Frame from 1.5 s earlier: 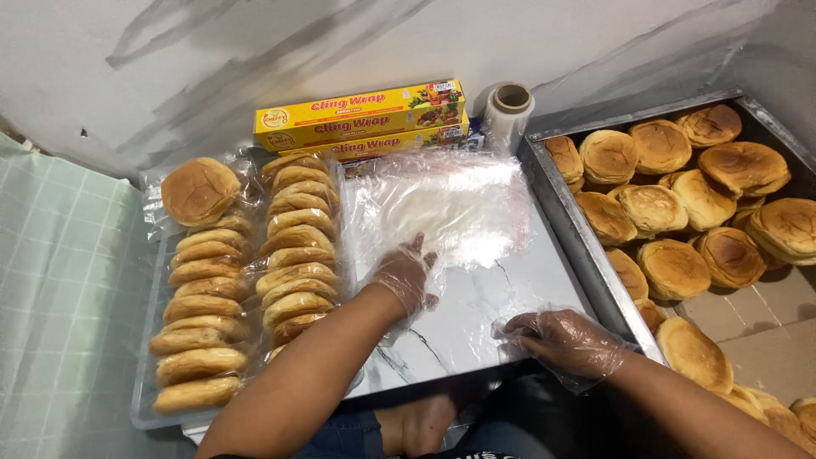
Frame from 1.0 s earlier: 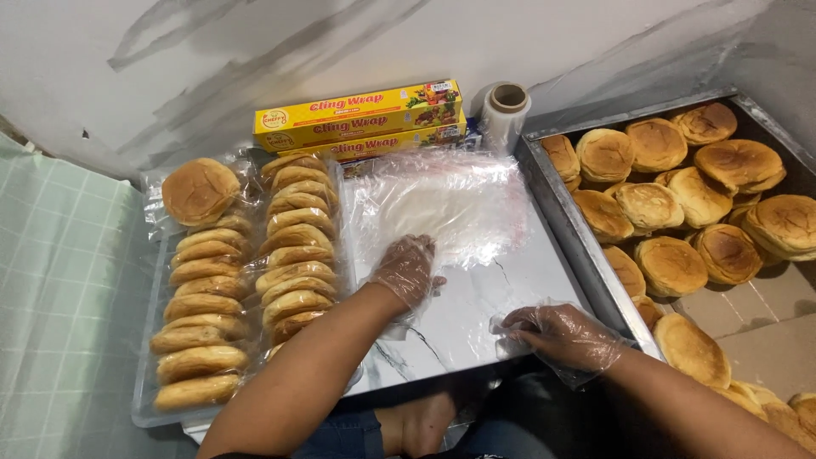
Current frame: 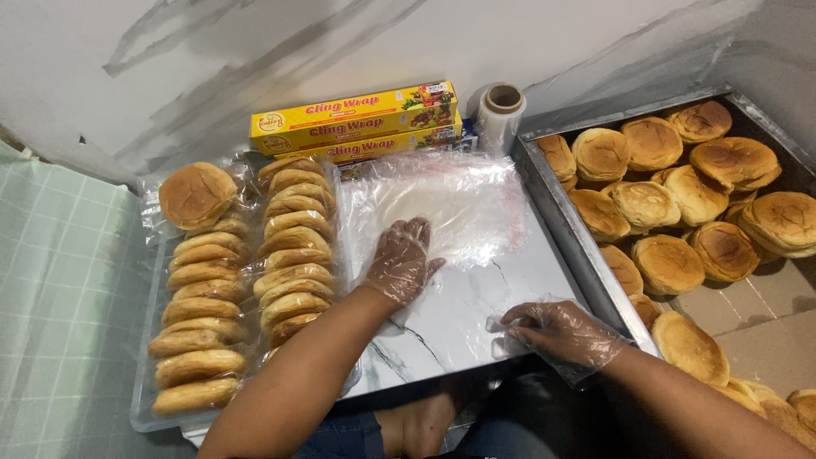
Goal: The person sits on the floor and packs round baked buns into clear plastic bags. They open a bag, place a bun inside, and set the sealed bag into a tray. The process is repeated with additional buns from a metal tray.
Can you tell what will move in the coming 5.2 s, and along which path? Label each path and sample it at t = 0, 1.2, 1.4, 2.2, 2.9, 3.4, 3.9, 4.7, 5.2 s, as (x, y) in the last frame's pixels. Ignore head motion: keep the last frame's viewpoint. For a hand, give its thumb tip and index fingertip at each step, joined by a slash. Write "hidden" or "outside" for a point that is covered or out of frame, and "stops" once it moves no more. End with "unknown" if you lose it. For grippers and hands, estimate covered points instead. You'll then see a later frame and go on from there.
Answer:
clear plastic bag: (425, 219) (493, 288) (492, 281) (492, 356) (449, 327) (449, 341) (444, 334) hidden hidden
clear plastic bag: hidden hidden hidden hidden (424, 223) (421, 222) (414, 220) (449, 326) (446, 329)
left hand: (441, 260)/(426, 225) (469, 285)/(468, 253) (461, 275)/(458, 241) (483, 379)/(500, 350) (404, 342)/(380, 302) (412, 345)/(413, 314) (393, 327)/(410, 308) (412, 334)/(407, 308) (413, 352)/(395, 300)
right hand: (511, 330)/(503, 321) (529, 289)/(527, 273) (531, 290)/(526, 262) (531, 349)/(524, 343) (474, 239)/(467, 229) (454, 217)/(447, 228) (464, 197)/(455, 193) (518, 350)/(489, 340) (510, 345)/(489, 345)

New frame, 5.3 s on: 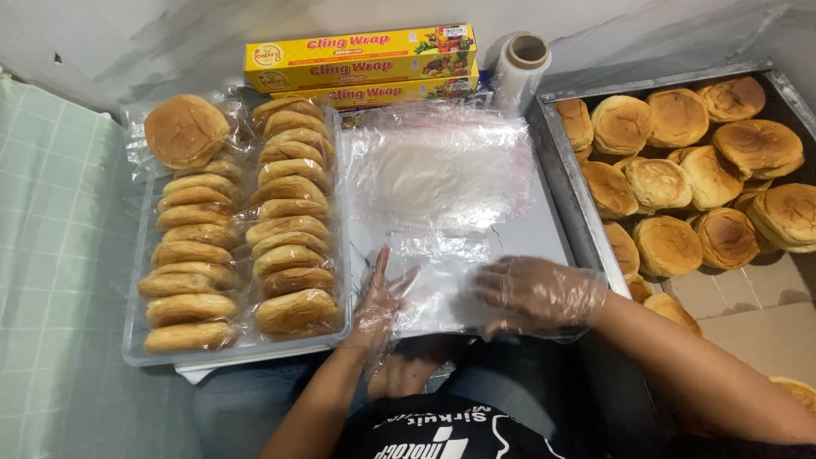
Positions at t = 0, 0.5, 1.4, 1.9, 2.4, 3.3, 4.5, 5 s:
clear plastic bag: (436, 176) (420, 179) (437, 279) (435, 284) (436, 283) (436, 283) hidden hidden
clear plastic bag: hidden hidden hidden (431, 178) (427, 180) (413, 177) (441, 289) (441, 289)
left hand: (401, 304)/(384, 250) (398, 298)/(395, 257) (367, 266)/(393, 255) (402, 288)/(393, 257) (404, 300)/(380, 245) (396, 292)/(390, 257) stops
right hand: (485, 328)/(465, 296) (458, 193)/(457, 182) (508, 310)/(496, 292) (500, 293)/(480, 279) (456, 211)/(447, 196) (460, 182)/(458, 173) (429, 231)/(432, 189) (428, 238)/(428, 216)

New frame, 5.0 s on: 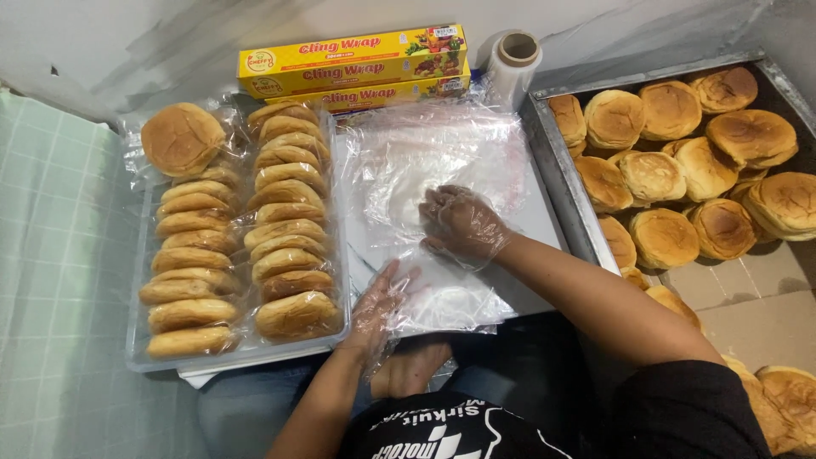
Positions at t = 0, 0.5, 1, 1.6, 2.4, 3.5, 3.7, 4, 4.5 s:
clear plastic bag: (418, 191) (419, 187) (422, 187) (420, 190) (434, 275) (441, 289) stops
right hand: (428, 240)/(428, 218) (429, 226)/(412, 202) (439, 224)/(420, 198) (445, 210)/(438, 194) (478, 296)/(457, 282) (459, 209)/(449, 205) (458, 204)/(432, 200) (451, 213)/(441, 202) (477, 171)/(469, 163)

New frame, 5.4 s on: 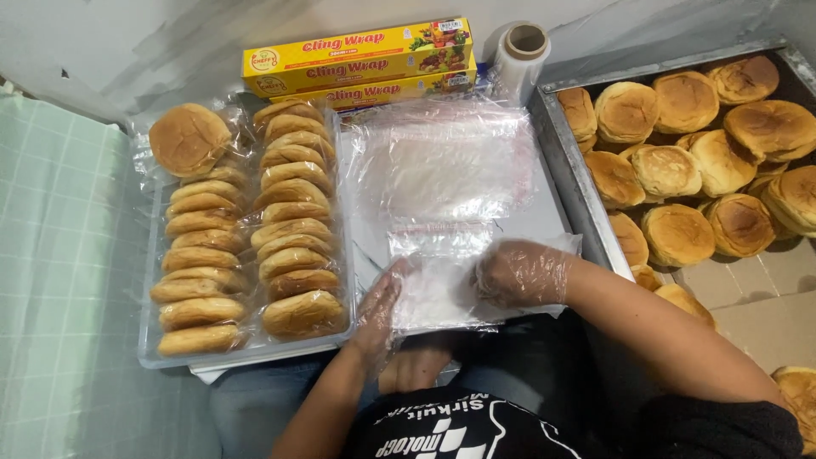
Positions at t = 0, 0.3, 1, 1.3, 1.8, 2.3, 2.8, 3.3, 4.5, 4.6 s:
clear plastic bag: hidden (440, 170) (442, 181) (442, 182) (443, 178) (441, 174) (440, 176) (460, 163) (448, 281) (448, 281)
left hand: (396, 278)/(400, 257) (402, 291)/(391, 260) (409, 301)/(405, 255) (404, 297)/(410, 276) (407, 297)/(418, 265) (410, 301)/(409, 261) (407, 297)/(407, 259) (409, 298)/(407, 261) (409, 295)/(400, 260) (408, 295)/(398, 261)
right hand: (482, 292)/(487, 287) (476, 243)/(458, 230) (459, 220)/(452, 214) (463, 209)/(450, 206) (460, 206)/(447, 199) (474, 211)/(473, 182) (466, 200)/(457, 190) (511, 208)/(510, 161) (493, 274)/(474, 246) (494, 273)/(474, 243)

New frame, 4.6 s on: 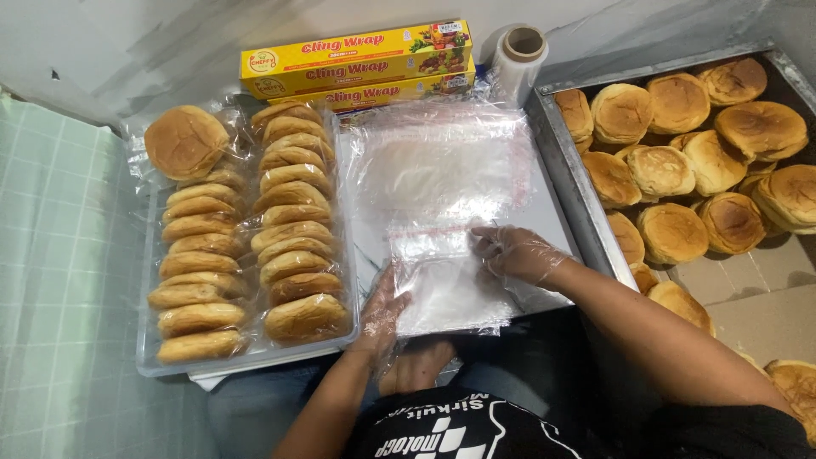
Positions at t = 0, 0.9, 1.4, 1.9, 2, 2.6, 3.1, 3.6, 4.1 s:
clear plastic bag: (440, 172) (431, 175) (427, 171) (421, 174) (414, 171) (443, 278) stops
left hand: (406, 294)/(395, 260) (402, 298)/(396, 260) (401, 297)/(397, 258) (400, 295)/(396, 257) (399, 295)/(397, 256) (370, 273)/(386, 262) (399, 290)/(381, 250) (396, 298)/(396, 259) (396, 296)/(394, 258)
right hand: (492, 271)/(471, 241) (455, 201)/(435, 197) (446, 197)/(430, 188) (443, 173)/(444, 165) (448, 162)/(452, 156) (495, 318)/(488, 306) (446, 198)/(437, 187) (433, 205)/(442, 214) (433, 215)/(427, 214)

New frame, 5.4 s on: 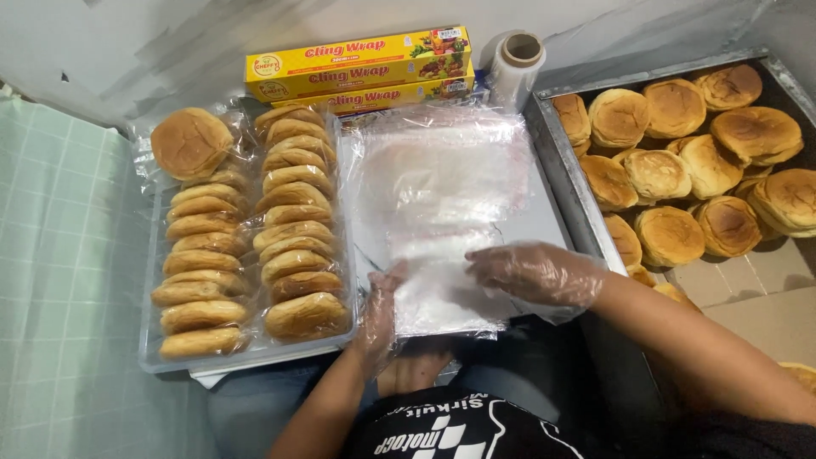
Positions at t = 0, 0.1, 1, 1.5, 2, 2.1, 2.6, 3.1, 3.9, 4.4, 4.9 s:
clear plastic bag: hidden hidden (438, 177) (434, 180) (431, 193) (435, 225) (446, 285) (446, 280) (445, 286) (445, 286) hidden
clear plastic bag: hidden hidden hidden hidden hidden hidden hidden (441, 172) (433, 178) (428, 179) (447, 277)
left hand: (369, 274)/(401, 262) (366, 272)/(404, 258) (405, 298)/(389, 250) (402, 307)/(403, 262) (377, 294)/(395, 268) (374, 272)/(406, 258) (409, 280)/(404, 257) (414, 285)/(404, 255) (406, 292)/(402, 258) (402, 284)/(401, 258) (370, 271)/(405, 257)
right hand: (485, 272)/(476, 268) (506, 298)/(502, 302) (481, 232)/(468, 217) (447, 212)/(428, 209) (473, 210)/(466, 201) (484, 251)/(471, 242) (501, 326)/(482, 323) (491, 349)/(468, 320) (428, 209)/(425, 202) (435, 181)/(436, 174) (524, 245)/(508, 241)

